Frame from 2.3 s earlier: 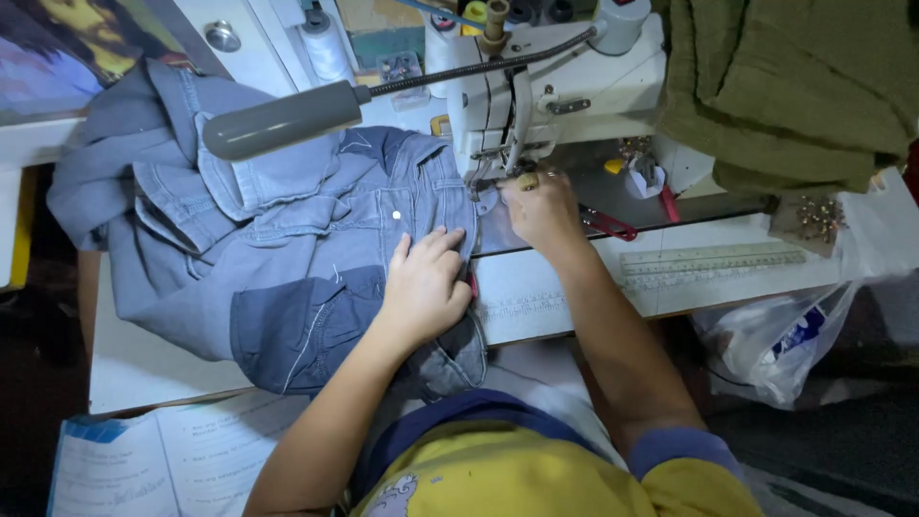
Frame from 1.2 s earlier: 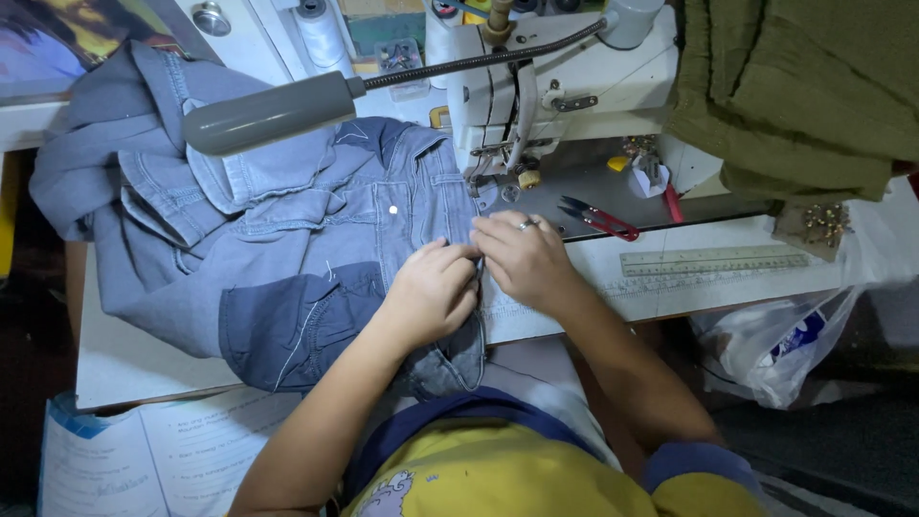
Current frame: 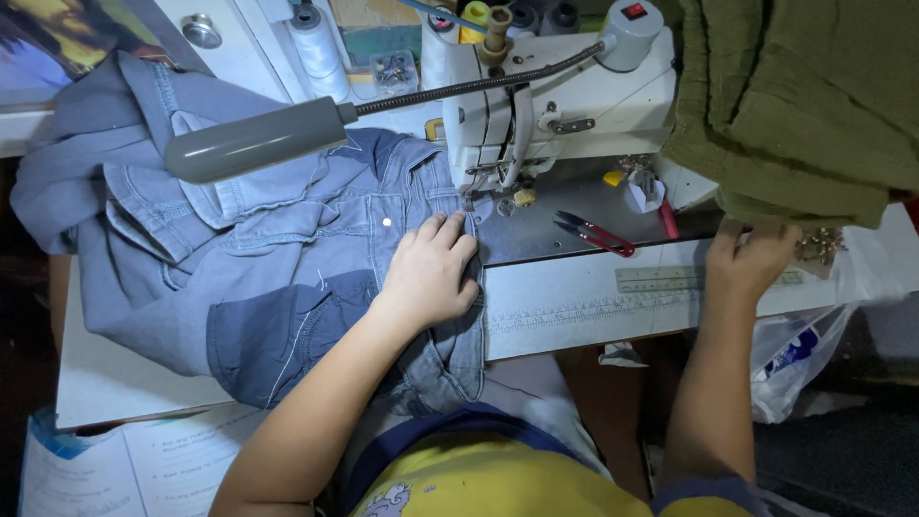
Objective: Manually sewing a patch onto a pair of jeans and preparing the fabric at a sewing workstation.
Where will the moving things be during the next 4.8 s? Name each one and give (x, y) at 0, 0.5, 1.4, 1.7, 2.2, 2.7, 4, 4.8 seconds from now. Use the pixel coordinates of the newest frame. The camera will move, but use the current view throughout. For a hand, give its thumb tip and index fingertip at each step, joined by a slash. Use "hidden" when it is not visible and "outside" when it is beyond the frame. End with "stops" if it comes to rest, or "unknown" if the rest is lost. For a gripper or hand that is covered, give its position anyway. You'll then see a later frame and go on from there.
left hand: (470, 285)/(465, 247) (475, 285)/(470, 248) (475, 282)/(469, 244) (473, 283)/(467, 248) (471, 271)/(467, 230) (463, 270)/(463, 230) (447, 257)/(459, 227) (442, 270)/(451, 242)
right hand: (737, 213)/(771, 192) (750, 217)/(765, 192) (760, 222)/(760, 204) (751, 226)/(747, 219) (753, 217)/(782, 197) (496, 273)/(477, 252) (481, 300)/(470, 271) (469, 310)/(464, 295)

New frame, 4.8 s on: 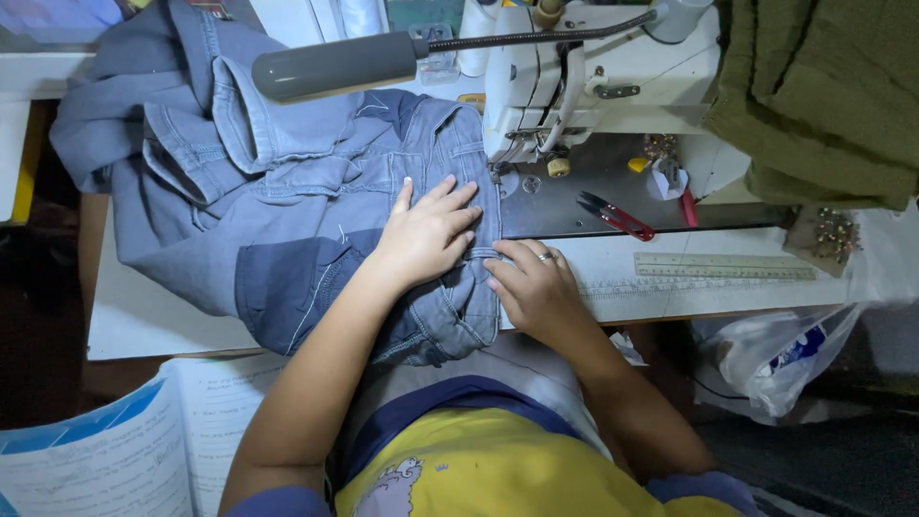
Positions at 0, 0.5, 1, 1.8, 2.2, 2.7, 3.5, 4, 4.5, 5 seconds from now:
blue-grey jeans with dark patch pockets: (292, 194) (295, 195) (294, 195) (291, 199) (290, 200) (291, 198) (364, 197) (302, 206) (294, 201) (295, 198)
red thread snips: (616, 215) (616, 215) (597, 206) (508, 288) (508, 287) (507, 287) hidden hidden (624, 239) (624, 239)
left hand: (470, 241)/(480, 215) (445, 288)/(461, 245) (460, 273)/(456, 274) (451, 273)/(455, 280) (456, 272)/(456, 277) (462, 272)/(457, 271) (458, 286)/(462, 285) (465, 281)/(470, 271) (482, 244)/(484, 206) (484, 231)/(489, 200)
right hand: (494, 282)/(490, 267) (506, 282)/(510, 288) (572, 230)/(582, 215) (481, 288)/(500, 281) (485, 276)/(499, 274) (485, 281)/(485, 278) (817, 353)/(818, 351) (724, 324)/(732, 308) (556, 277)/(551, 243) (516, 259)/(495, 236)

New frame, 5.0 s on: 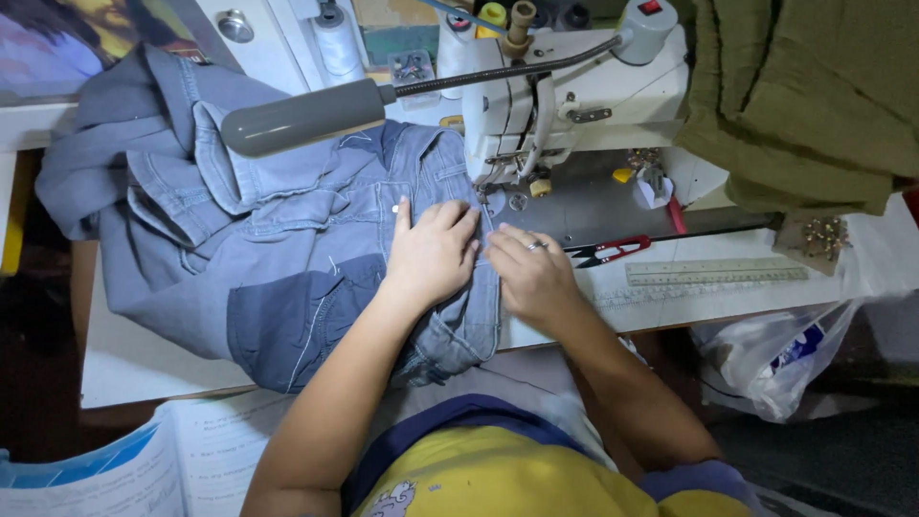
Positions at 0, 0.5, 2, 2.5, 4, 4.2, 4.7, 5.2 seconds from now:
left hand: (473, 247)/(475, 216) (473, 241)/(475, 207) (469, 234)/(477, 207) (473, 234)/(479, 210) (475, 228)/(478, 206) (472, 229)/(480, 213) (479, 226)/(478, 217) (474, 218)/(471, 209)
right hand: (506, 274)/(483, 252) (505, 269)/(484, 250) (497, 264)/(476, 245) (501, 261)/(482, 247) (770, 216)/(778, 197) (773, 215)/(775, 202) (775, 221)/(773, 213) (776, 222)/(769, 223)

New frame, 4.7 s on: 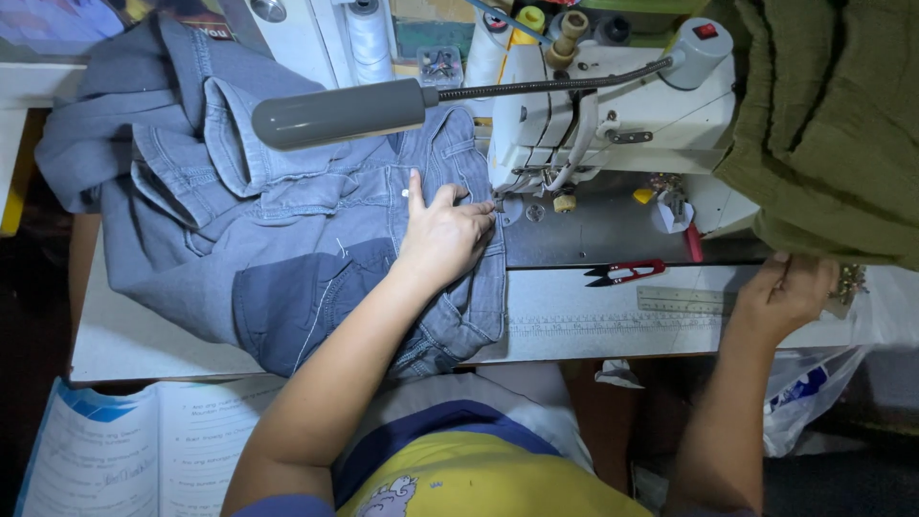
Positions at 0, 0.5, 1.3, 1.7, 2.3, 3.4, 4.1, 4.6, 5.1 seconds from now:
left hand: (490, 232)/(490, 222) (486, 223)/(484, 214) (480, 234)/(484, 216) (482, 226)/(486, 210) (481, 218)/(481, 207) (488, 216)/(482, 203) (489, 256)/(485, 214) (480, 252)/(473, 224) (477, 259)/(482, 241)
right hand: (792, 257)/(789, 249) (793, 259)/(784, 258) (780, 259)/(774, 250) (785, 260)/(784, 243) (779, 265)/(775, 244) outside outside outside (607, 275)/(596, 255)

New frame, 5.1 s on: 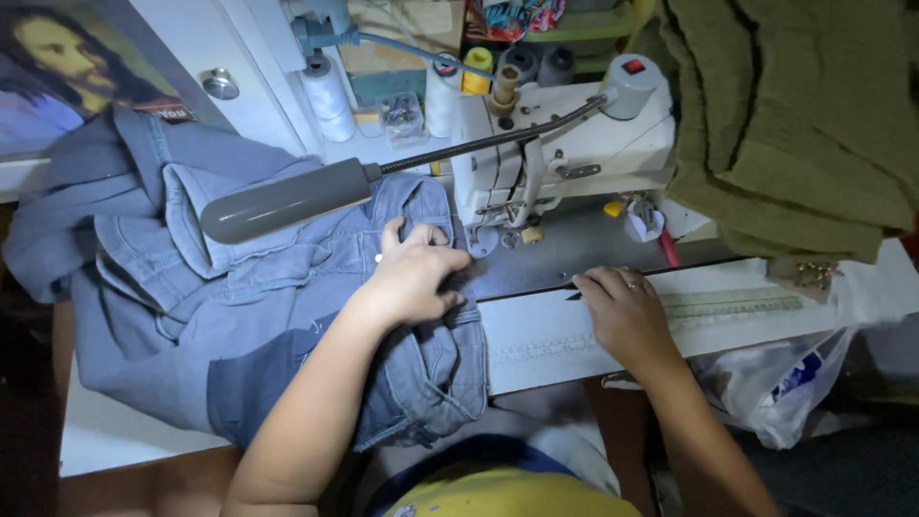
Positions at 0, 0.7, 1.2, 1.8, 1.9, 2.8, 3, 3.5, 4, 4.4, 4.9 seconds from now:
blue-grey jeans with dark patch pockets: (256, 287) (253, 284) (255, 283) (255, 280) (254, 279) (265, 304) (261, 308) (264, 314) stops
red thread snips: (596, 287) (514, 292) (509, 279) (570, 268) (570, 268) (570, 268) (570, 268) (538, 283) (508, 298) (471, 292) (478, 280)
left hand: (457, 295)/(460, 277) (452, 292)/(480, 261) (451, 291)/(481, 258) (432, 247)/(441, 228) (435, 245)/(439, 222) (430, 283)/(427, 253) (440, 295)/(436, 260) (433, 281)/(427, 288) (408, 300)/(414, 316) (416, 303)/(416, 320) (408, 305)/(411, 322)
right hand: (589, 293)/(575, 275) (506, 301)/(506, 277) (493, 278)/(489, 272) (495, 245)/(507, 229) (477, 241)/(488, 228) (455, 280)/(450, 278) (475, 275)/(476, 284) (530, 279)/(530, 259) (511, 295)/(510, 278) (457, 291)/(478, 289) (464, 285)/(479, 278)

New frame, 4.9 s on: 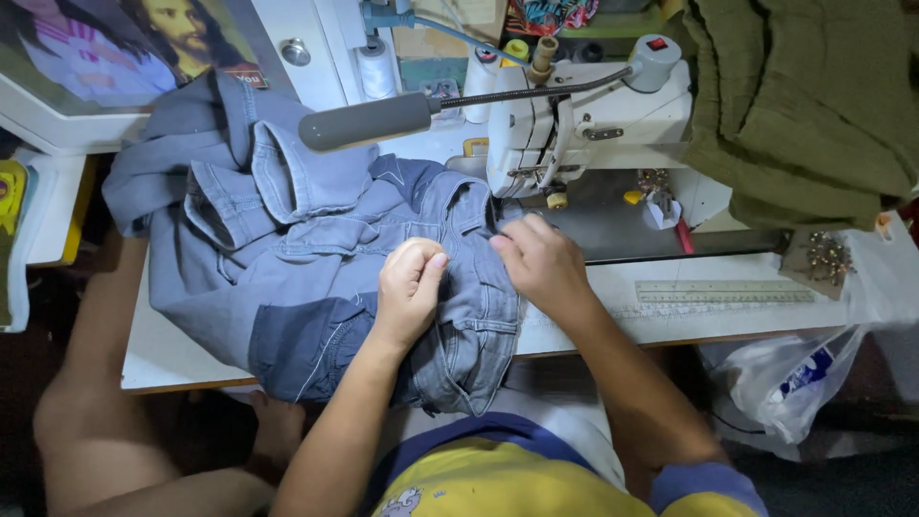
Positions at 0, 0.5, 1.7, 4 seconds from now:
blue-grey jeans with dark patch pockets: (316, 251) (316, 248) (314, 266) (391, 260)
red thread snips: (505, 233) (477, 266) (388, 187) hidden
left hand: (441, 250)/(443, 268) (447, 255)/(447, 272) (351, 233)/(315, 190) (348, 230)/(339, 199)
right hand: (491, 242)/(504, 240) (463, 274)/(465, 266) (372, 201)/(375, 208) (841, 383)/(842, 381)

